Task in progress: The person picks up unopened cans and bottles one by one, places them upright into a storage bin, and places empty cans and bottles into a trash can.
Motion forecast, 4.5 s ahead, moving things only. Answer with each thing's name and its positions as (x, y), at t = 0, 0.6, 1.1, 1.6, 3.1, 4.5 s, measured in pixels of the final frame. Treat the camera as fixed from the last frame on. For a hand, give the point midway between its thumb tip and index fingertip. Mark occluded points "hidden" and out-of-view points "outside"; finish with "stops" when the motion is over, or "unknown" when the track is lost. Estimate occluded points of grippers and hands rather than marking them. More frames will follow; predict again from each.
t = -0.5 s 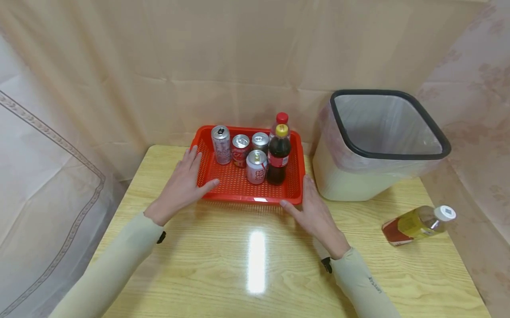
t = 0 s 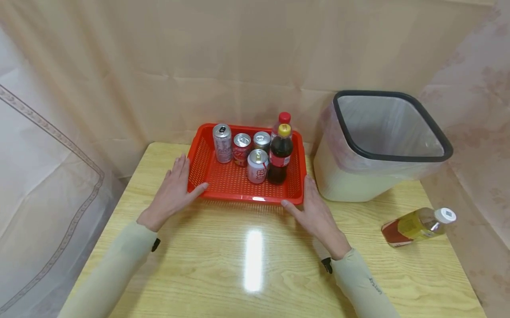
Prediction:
right hand: (295, 186) (305, 186) (347, 191) (397, 200) (426, 215) (421, 215)

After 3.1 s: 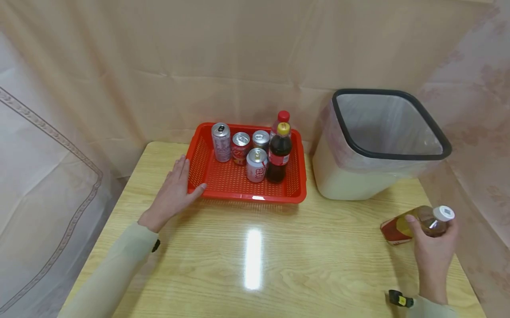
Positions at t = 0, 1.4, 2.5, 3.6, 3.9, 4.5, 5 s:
tea bottle with white cap: (416, 224) (414, 227) (375, 222) (297, 188) (278, 177) (244, 157) (227, 154)
right hand: (425, 213) (420, 213) (373, 212) (293, 180) (275, 165) (238, 147) (224, 144)

